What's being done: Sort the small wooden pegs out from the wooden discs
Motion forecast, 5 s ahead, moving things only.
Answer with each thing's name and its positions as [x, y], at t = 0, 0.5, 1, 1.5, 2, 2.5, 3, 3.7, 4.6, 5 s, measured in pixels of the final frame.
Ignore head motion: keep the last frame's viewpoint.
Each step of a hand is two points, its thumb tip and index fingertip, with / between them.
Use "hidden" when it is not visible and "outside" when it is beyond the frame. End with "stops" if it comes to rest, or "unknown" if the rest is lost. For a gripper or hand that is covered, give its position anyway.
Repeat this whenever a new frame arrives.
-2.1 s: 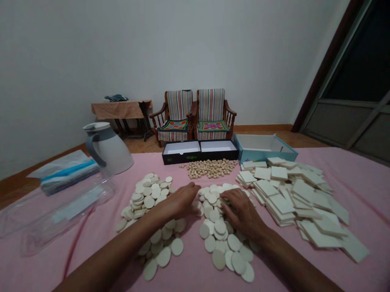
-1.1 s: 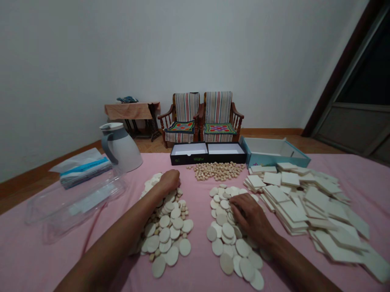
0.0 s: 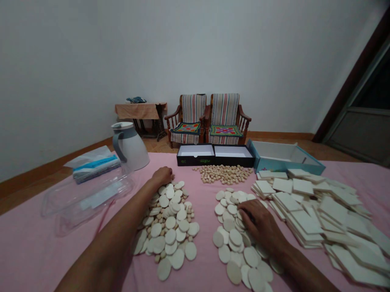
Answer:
right hand: [242, 212]/[239, 213] [242, 212]/[238, 213] [242, 212]/[237, 212] [242, 212]/[238, 213] [242, 212]/[238, 213] [243, 211]/[238, 213] [245, 206]/[242, 208] [232, 208]/[229, 208] [239, 207]/[235, 198] [203, 199]/[197, 194]

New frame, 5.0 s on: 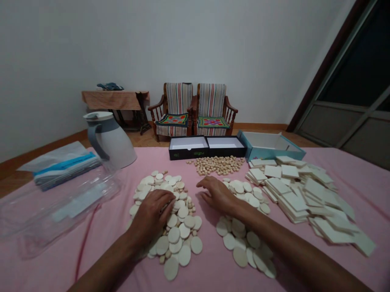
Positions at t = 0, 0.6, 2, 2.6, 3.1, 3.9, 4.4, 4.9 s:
right hand: [203, 193]/[197, 188] [200, 185]/[195, 183] [227, 198]/[217, 195] [196, 210]/[190, 204] [210, 177]/[206, 176] [210, 177]/[206, 177] [194, 207]/[189, 207] [197, 194]/[189, 192]

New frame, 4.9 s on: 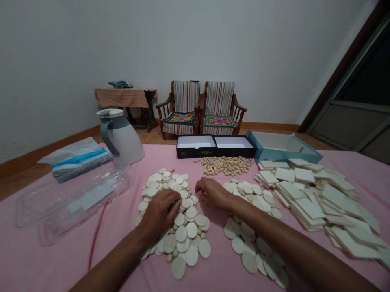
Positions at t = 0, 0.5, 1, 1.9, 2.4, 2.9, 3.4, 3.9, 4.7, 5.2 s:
small wooden disc: hidden hidden hidden [199, 199] [207, 201] [215, 203] [222, 205] [222, 205] [219, 199] hidden
left hand: [181, 200]/[183, 201] [181, 201]/[183, 201] [187, 208]/[192, 201] [199, 196]/[201, 196] [208, 199]/[212, 199] [207, 203]/[211, 207] [207, 201]/[211, 205] [208, 170]/[212, 167] [217, 200]/[220, 199] [227, 194]/[234, 190]
right hand: [205, 193]/[197, 191] [212, 198]/[206, 193] [245, 201]/[238, 196] [256, 193]/[248, 191] [252, 194]/[246, 194] [250, 196]/[244, 196] stops

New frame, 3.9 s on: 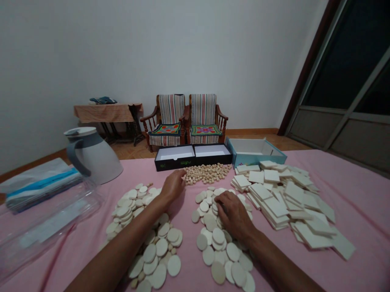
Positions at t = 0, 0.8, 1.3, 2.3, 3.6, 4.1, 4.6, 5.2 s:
left hand: [183, 182]/[188, 178] [190, 212]/[194, 211] [200, 204]/[208, 199] [204, 214]/[206, 204] [216, 190]/[219, 187] [220, 199]/[214, 191] [215, 190]/[216, 187] [158, 203]/[159, 208]
right hand: [220, 204]/[215, 204] [219, 204]/[215, 203] [219, 204]/[215, 204] [224, 199]/[220, 198] [231, 193]/[227, 193] [231, 194]/[227, 194] [231, 195]/[227, 195] [213, 219]/[207, 210]

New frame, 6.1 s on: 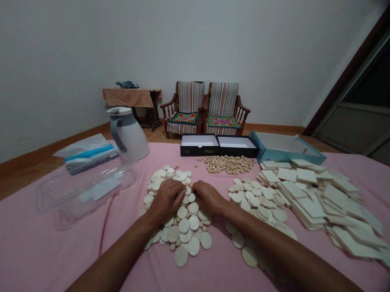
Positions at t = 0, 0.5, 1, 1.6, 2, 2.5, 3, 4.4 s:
small wooden disc: hidden hidden hidden hidden hidden [190, 178] [210, 162] [210, 162]
left hand: [186, 191]/[188, 193] [185, 191]/[188, 192] [184, 192]/[188, 192] [183, 191]/[186, 193] [183, 191]/[186, 192] [183, 191]/[186, 191] [184, 190]/[186, 189] [176, 164]/[174, 161]
right hand: [198, 195]/[193, 195] [219, 165]/[213, 163] [197, 168]/[195, 168] [174, 168]/[175, 165] [194, 164]/[190, 162] [196, 178]/[192, 176] [238, 189]/[228, 183] [240, 198]/[235, 198]

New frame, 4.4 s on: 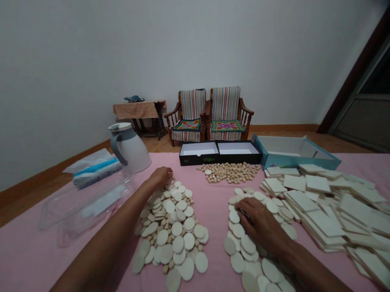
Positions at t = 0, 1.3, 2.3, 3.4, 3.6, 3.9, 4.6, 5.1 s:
small wooden disc: [208, 172] [208, 172] [211, 176] [223, 210] stops
left hand: [175, 175]/[174, 171] [188, 180]/[187, 178] [208, 172]/[209, 173] [194, 192]/[196, 188] [190, 197]/[193, 194] [192, 177]/[197, 177] [197, 174]/[199, 167] [192, 182]/[191, 177]

